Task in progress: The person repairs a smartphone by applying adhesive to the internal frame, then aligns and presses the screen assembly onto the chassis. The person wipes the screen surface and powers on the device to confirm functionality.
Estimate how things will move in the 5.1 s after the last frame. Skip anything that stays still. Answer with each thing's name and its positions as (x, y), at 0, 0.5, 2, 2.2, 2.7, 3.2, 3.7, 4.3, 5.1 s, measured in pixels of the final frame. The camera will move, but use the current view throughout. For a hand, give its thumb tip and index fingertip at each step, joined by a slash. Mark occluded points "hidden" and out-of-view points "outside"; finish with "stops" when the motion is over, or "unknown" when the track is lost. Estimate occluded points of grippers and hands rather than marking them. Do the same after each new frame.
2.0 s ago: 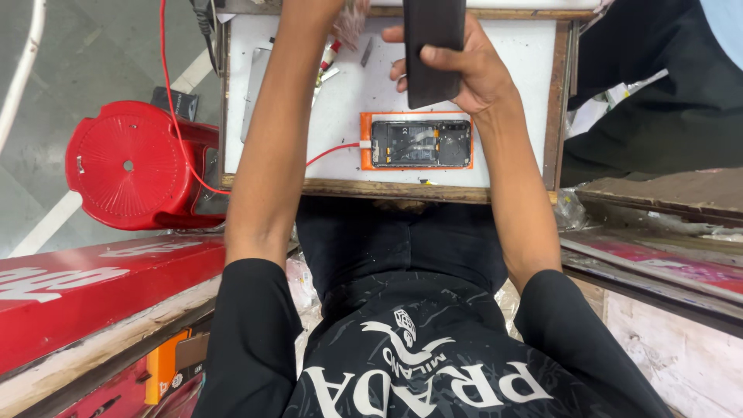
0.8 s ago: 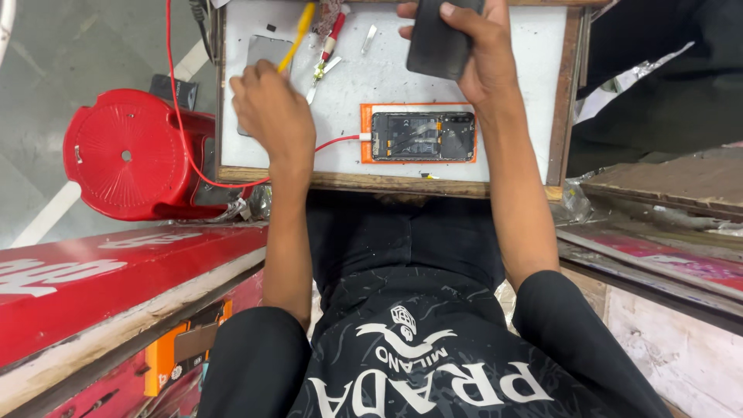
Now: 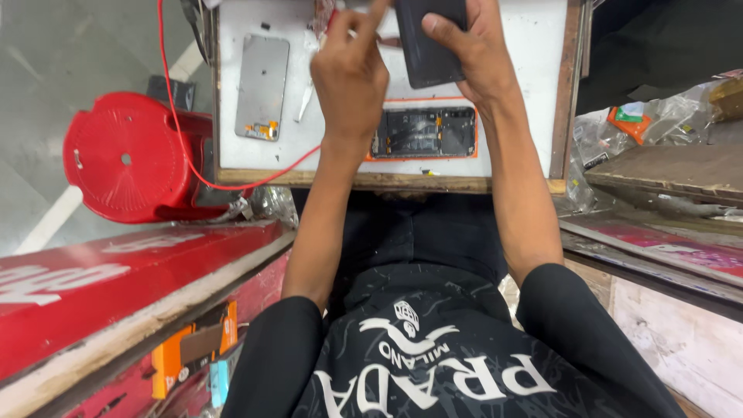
dark glossy phone back cover: (432, 39) (460, 35) (494, 46) (510, 38) (465, 43) (489, 48) (441, 61) (415, 107) (429, 126)
yellow toothbrush: (401, 20) (425, 20) hidden (303, 45) (280, 76) stops
left hand: (359, 45)/outside (372, 75)/(405, 31) (344, 40)/(360, 5) (287, 75)/(296, 48) (482, 61)/outside (440, 95)/(453, 103) (414, 84)/(442, 54) (385, 149)/(394, 113) (401, 160)/(410, 127)
right hand: (427, 21)/outside outside (522, 10)/outside (504, 30)/outside (492, 19)/(441, 3) (519, 8)/(495, 0) (463, 28)/(461, 19) (556, 52)/(545, 54) (471, 137)/(483, 106)

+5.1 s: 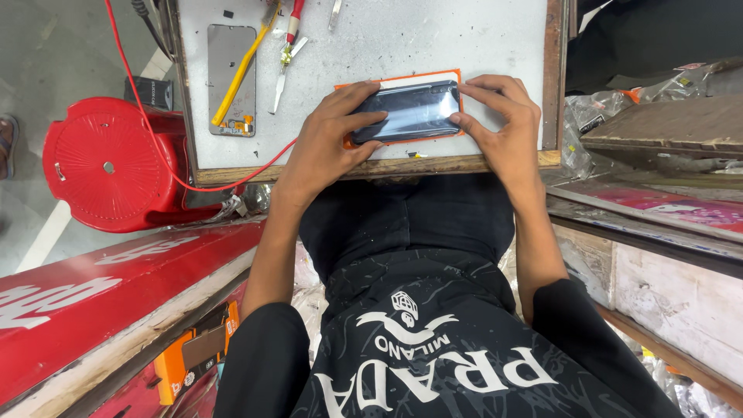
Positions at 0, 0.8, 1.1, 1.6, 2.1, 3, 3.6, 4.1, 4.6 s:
left hand: (379, 151)/(385, 115) (380, 150)/(388, 113) (383, 152)/(392, 110) (367, 146)/(367, 104) (365, 158)/(369, 127) (384, 139)/(373, 116) (389, 132)/(385, 105) (371, 129)/(372, 104) (358, 115)/(356, 95)
right hand: (451, 119)/(460, 85) (447, 125)/(461, 82) (448, 123)/(460, 81) (450, 127)/(450, 86) (451, 127)/(432, 102) (455, 97)/(457, 72) (438, 116)/(445, 91) (444, 112)/(448, 91) (449, 91)/(448, 69)

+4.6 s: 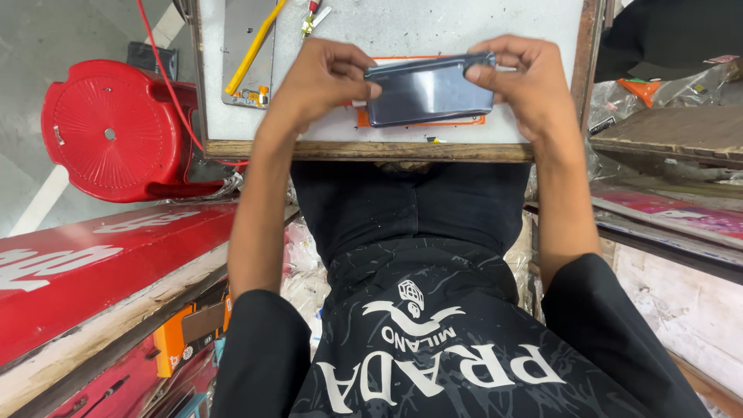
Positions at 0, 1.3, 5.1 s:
dark glossy phone back cover: (430, 92) (421, 89) (407, 87)
smartphone: (430, 89) (420, 91) (407, 87)
left hand: (375, 95)/(373, 74) (378, 94)/(364, 66) outside
right hand: (471, 75)/(471, 52) (462, 86)/(500, 29) unknown

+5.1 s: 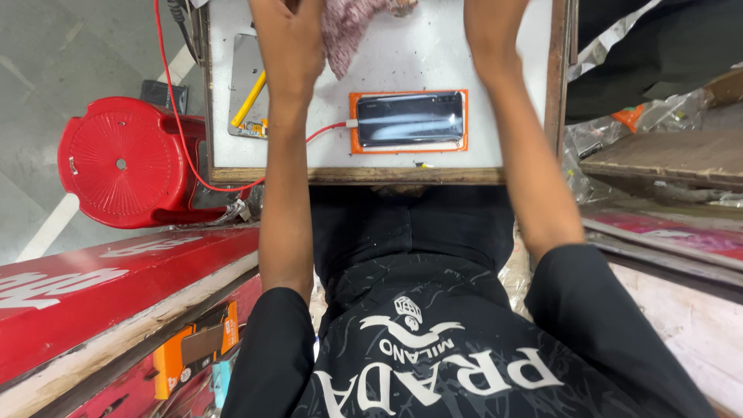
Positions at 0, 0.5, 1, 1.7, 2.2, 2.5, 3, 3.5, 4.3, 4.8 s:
pink floral cloth: (348, 29) (382, 58) (334, 102) (279, 151) (279, 139) (276, 132) (345, 68) (353, 61) (372, 60) (373, 63)
left hand: outside/(310, 13) outside/(353, 4) unknown

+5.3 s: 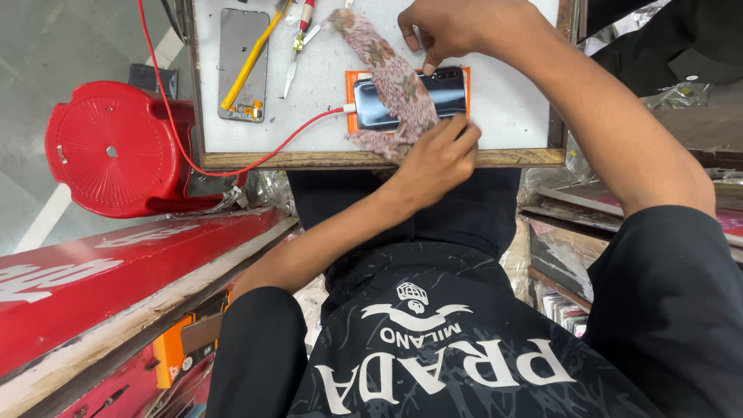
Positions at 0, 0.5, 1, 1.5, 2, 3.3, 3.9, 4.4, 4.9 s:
dark glossy phone back cover: (411, 100) (411, 100) (411, 100) (411, 100) (411, 100) (411, 100) (411, 100) (411, 100) (424, 93)
smartphone: (411, 100) (411, 100) (411, 100) (411, 100) (411, 100) (411, 100) (411, 100) (411, 100) (424, 93)
pink floral cloth: (392, 81) (384, 83) (376, 71) (383, 68) (344, 82) (310, 86) (384, 79) hidden hidden
left hand: (456, 156)/(464, 140) (457, 133)/(461, 118) (418, 148)/(421, 135) (429, 146)/(431, 134) (379, 152)/(381, 138) (356, 126)/(354, 111) (422, 57)/(417, 5) (393, 70)/(411, 30) (408, 130)/(416, 92)
right hand: (425, 71)/(421, 42) (439, 87)/(425, 60) (437, 91)/(416, 62) (439, 92)/(416, 66) (436, 94)/(412, 66) (410, 124)/(386, 94) (413, 109)/(435, 12) unknown

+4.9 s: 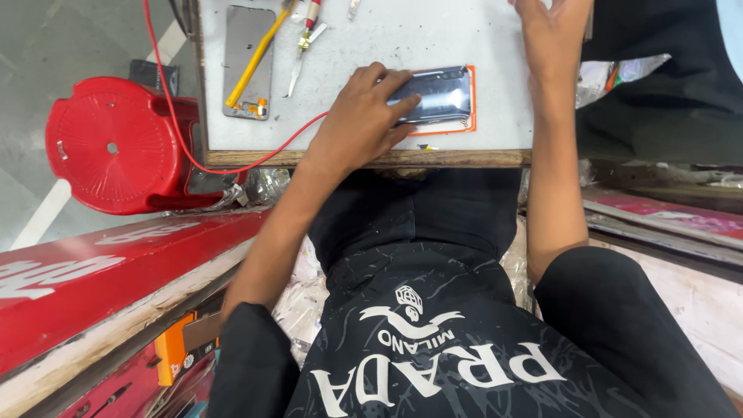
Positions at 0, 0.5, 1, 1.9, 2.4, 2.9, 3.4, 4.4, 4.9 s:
dark glossy phone back cover: (427, 96) (440, 73) (474, 68) (463, 74) (450, 67) (445, 72) hidden hidden hidden
smartphone: (427, 96) (440, 73) (474, 68) (463, 74) (450, 67) (443, 72) (412, 74) (418, 72) (427, 80)
red charging cable: (216, 172) (243, 173) (320, 168) (416, 206) (411, 193) (186, 9) (401, 187) (400, 172) (413, 178)
left hand: (410, 133)/(418, 96) (393, 101)/(415, 67) (432, 126)/(427, 86) (417, 143)/(419, 124) (417, 127)/(412, 105) (439, 128)/(421, 83) (407, 113)/(408, 84) (408, 114)/(382, 86) (413, 137)/(418, 106)
right hand: outside (528, 33)/(533, 10) (500, 68)/(493, 47) (469, 41)/(453, 18) (461, 51)/(428, 8) (470, 48)/(441, 14) (455, 65)/(419, 66) (456, 75)/(400, 61) (464, 80)/(409, 73)

